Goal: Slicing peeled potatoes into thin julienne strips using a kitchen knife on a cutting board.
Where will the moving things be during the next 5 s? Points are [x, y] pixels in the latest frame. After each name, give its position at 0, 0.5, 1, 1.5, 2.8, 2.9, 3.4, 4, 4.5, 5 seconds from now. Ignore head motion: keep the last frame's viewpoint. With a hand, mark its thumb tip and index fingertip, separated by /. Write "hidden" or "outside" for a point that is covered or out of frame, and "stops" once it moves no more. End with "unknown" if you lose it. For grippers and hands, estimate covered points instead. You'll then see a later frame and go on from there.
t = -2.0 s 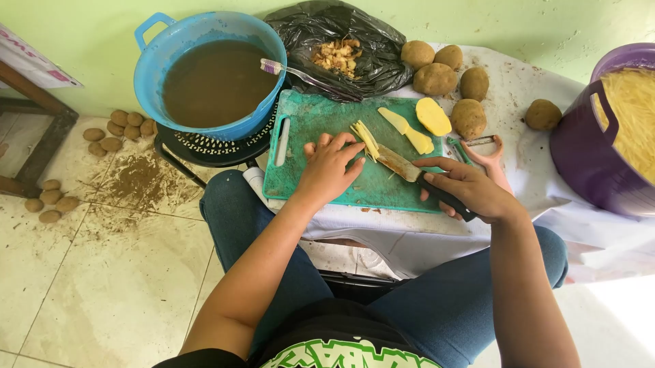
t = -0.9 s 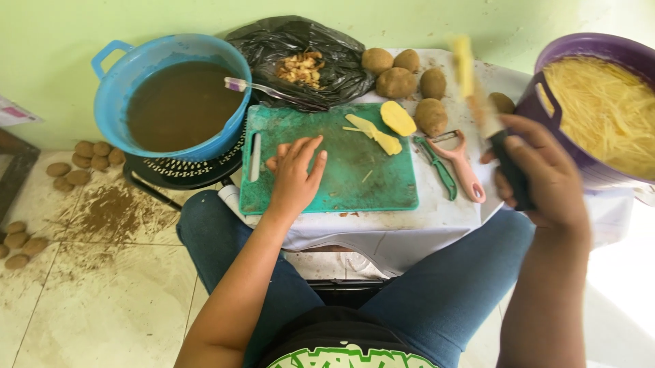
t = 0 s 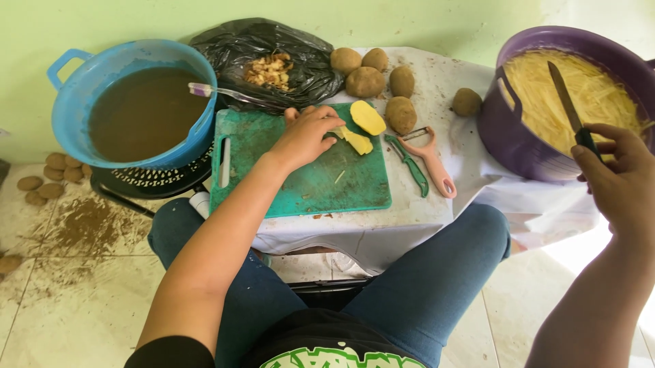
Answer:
black-handled kitchen knife: [576, 123] [444, 162] [392, 215] [379, 213] [546, 154] [482, 169] [356, 190] [311, 164] [311, 163] [342, 190]
thin flat potato slice: [339, 131] [339, 131] [339, 131] [339, 131] [339, 131] [337, 131] [302, 168] [300, 163] stops
left hand: [331, 141]/[342, 126] [332, 136]/[333, 136] [330, 174]/[327, 179] [338, 175]/[336, 178] [340, 126]/[346, 116] [333, 135]/[340, 123] [296, 169]/[299, 172] [295, 159]/[294, 152] [298, 156]/[294, 158] [298, 159]/[292, 158]
right hand: [577, 153]/[594, 130] [457, 191]/[456, 163] [412, 230]/[402, 206] [394, 224]/[385, 203] [552, 178]/[564, 151] [486, 189]/[488, 162] [372, 217]/[366, 198] [324, 180]/[313, 157] [326, 180]/[314, 160] [361, 208]/[350, 192]

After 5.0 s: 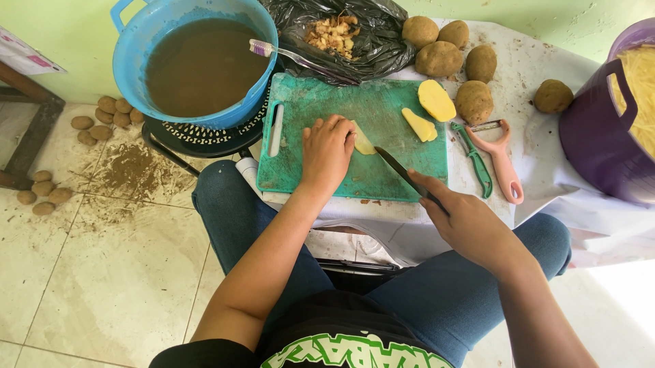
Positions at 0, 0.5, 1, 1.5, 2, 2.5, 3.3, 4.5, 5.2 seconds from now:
black-handled kitchen knife: [408, 178] [392, 154] [372, 139] [386, 168] [376, 148] [383, 166] [374, 147] stops
right hand: [429, 200]/[415, 180] [402, 178]/[395, 152] [383, 166]/[374, 138] [402, 200]/[395, 173] [390, 176]/[382, 149] [398, 198]/[391, 171] [389, 175]/[381, 149] [390, 183]/[381, 154] [390, 177]/[382, 152]

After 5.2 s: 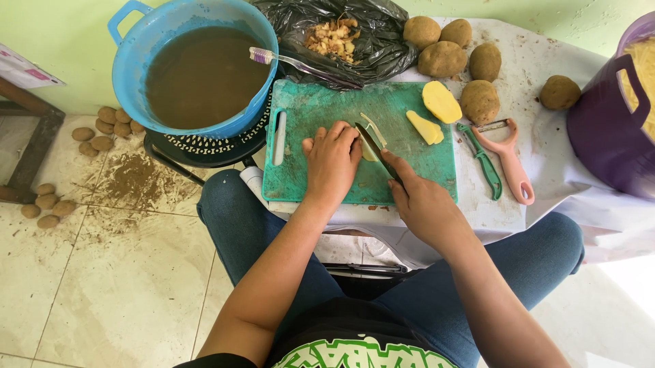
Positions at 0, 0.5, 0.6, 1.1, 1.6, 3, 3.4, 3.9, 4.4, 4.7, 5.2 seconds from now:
black-handled kitchen knife: [380, 155] [387, 144] [385, 150] [372, 143] [390, 174] [390, 180] [381, 159] [368, 148] [384, 172] [384, 159] [370, 153]
left hand: [369, 137]/[353, 149] [363, 136]/[352, 152] [364, 137]/[353, 147] [367, 139]/[356, 142] [367, 137]/[356, 140] [362, 145]/[354, 145] stops
right hand: [395, 183]/[386, 158] [399, 169]/[390, 143] [397, 175]/[388, 150] [385, 171]/[376, 144] [409, 206]/[399, 177] [407, 211]/[398, 181] [395, 188]/[386, 160] [385, 177]/[373, 150] [400, 201]/[391, 173] [396, 187]/[389, 159] [386, 181]/[375, 153]

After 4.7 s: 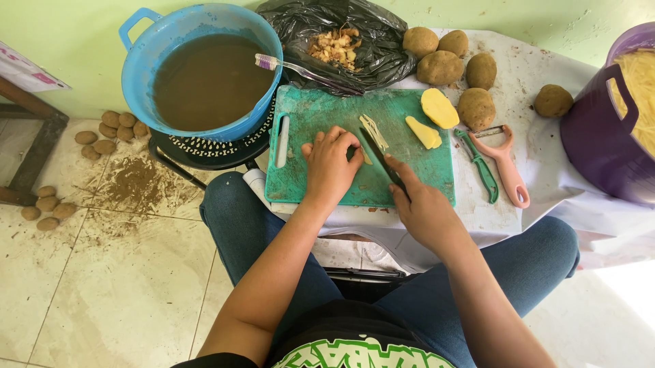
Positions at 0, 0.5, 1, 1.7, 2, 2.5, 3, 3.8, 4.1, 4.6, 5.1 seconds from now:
black-handled kitchen knife: [384, 162] [370, 155] [381, 164] [370, 155] [388, 180] [380, 169] [386, 169] [372, 160] [380, 174] stops
right hand: [395, 188]/[389, 161] [386, 182]/[375, 156] [393, 191]/[385, 164] [385, 185]/[374, 156] [401, 211]/[394, 183] [394, 198]/[385, 172] [400, 198]/[394, 172] [386, 187]/[379, 160] [392, 202]/[384, 174] stops

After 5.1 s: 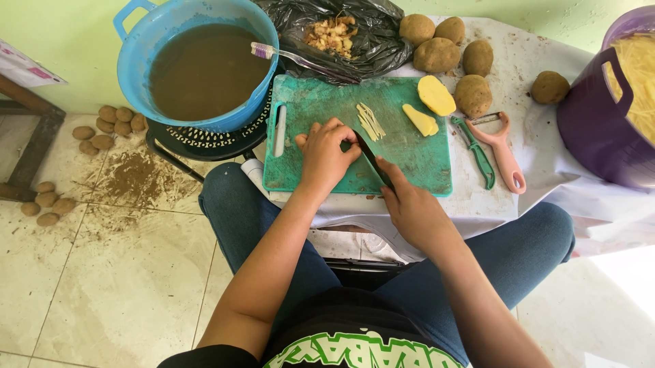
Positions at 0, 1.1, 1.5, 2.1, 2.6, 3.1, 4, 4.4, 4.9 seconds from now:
black-handled kitchen knife: [376, 163] [408, 163] [475, 194] [466, 193] [383, 183] [367, 159] [377, 160] stops
tapered potato slice: [421, 122] [421, 122] [422, 125] [400, 97] [341, 143] [345, 144] [361, 155] stops
left hand: [357, 147]/[353, 146] [367, 144]/[370, 131] [411, 139]/[415, 124] [401, 94]/[402, 90] [339, 135]/[332, 122] [350, 146]/[342, 139] [363, 147]/[359, 145] stops
right hand: [387, 190]/[379, 164] [414, 190]/[410, 158] [476, 209]/[482, 181] [473, 215]/[474, 187] [393, 204]/[387, 176] [377, 183]/[371, 152] [389, 190]/[382, 157] stops

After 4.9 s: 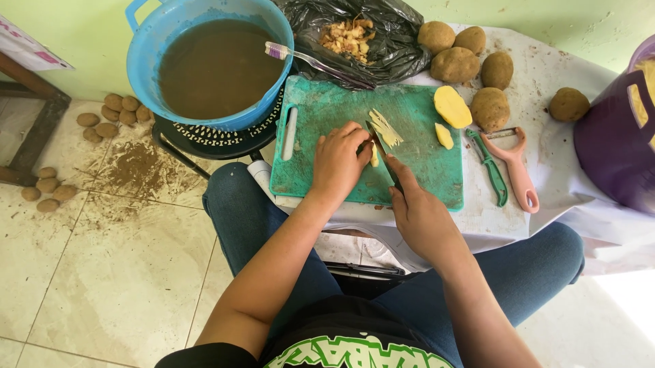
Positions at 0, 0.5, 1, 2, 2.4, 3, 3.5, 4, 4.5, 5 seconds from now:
black-handled kitchen knife: [386, 159] [378, 146] [391, 161] [390, 169] [385, 166] [390, 178] [386, 160] [378, 149] [393, 164] [379, 156]
right hand: [398, 191]/[390, 160] [390, 177]/[380, 146] [403, 192]/[396, 161] [403, 201]/[394, 172] [397, 194]/[388, 165] [405, 211]/[396, 181] [395, 187]/[388, 157] [389, 175]/[380, 146] [404, 190]/[396, 162] [389, 182]/[381, 154]

